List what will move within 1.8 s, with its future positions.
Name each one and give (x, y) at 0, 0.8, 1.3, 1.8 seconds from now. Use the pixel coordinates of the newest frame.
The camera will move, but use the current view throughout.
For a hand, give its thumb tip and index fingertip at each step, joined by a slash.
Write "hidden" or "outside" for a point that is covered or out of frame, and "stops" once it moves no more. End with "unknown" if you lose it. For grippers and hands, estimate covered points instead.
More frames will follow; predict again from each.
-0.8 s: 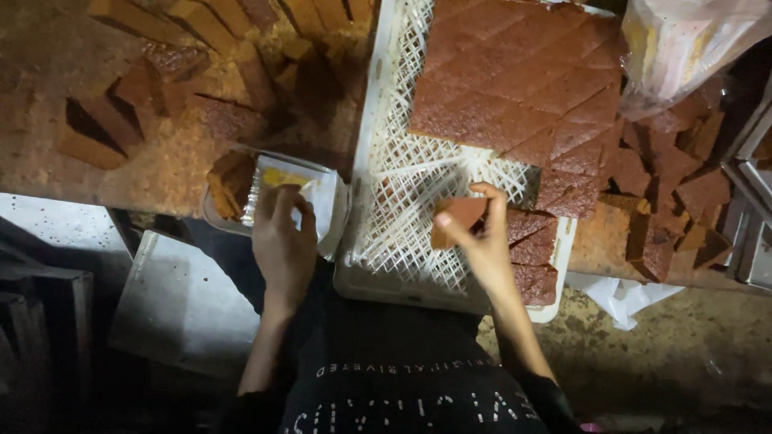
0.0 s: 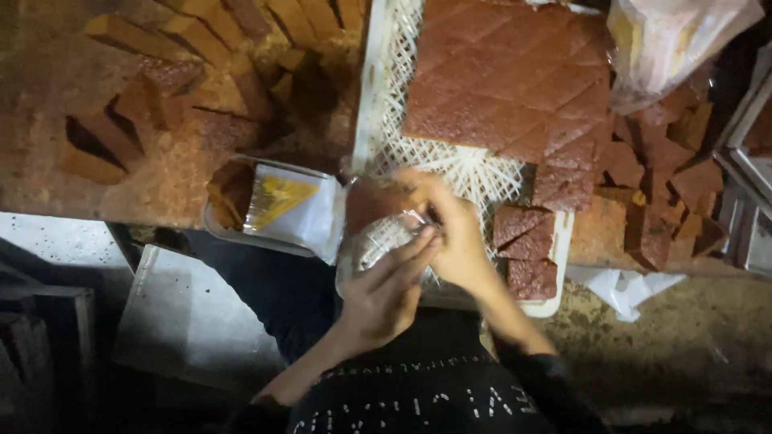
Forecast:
brown cake wedge: (517, 224) (481, 210) (472, 186) (447, 196)
left hand: (416, 266)/(443, 251) (313, 197)/(306, 210) (319, 214)/(323, 203) (321, 214)/(320, 207)
right hand: (413, 219)/(407, 186) (459, 233)/(474, 196) (472, 193)/(500, 172) (465, 198)/(449, 181)

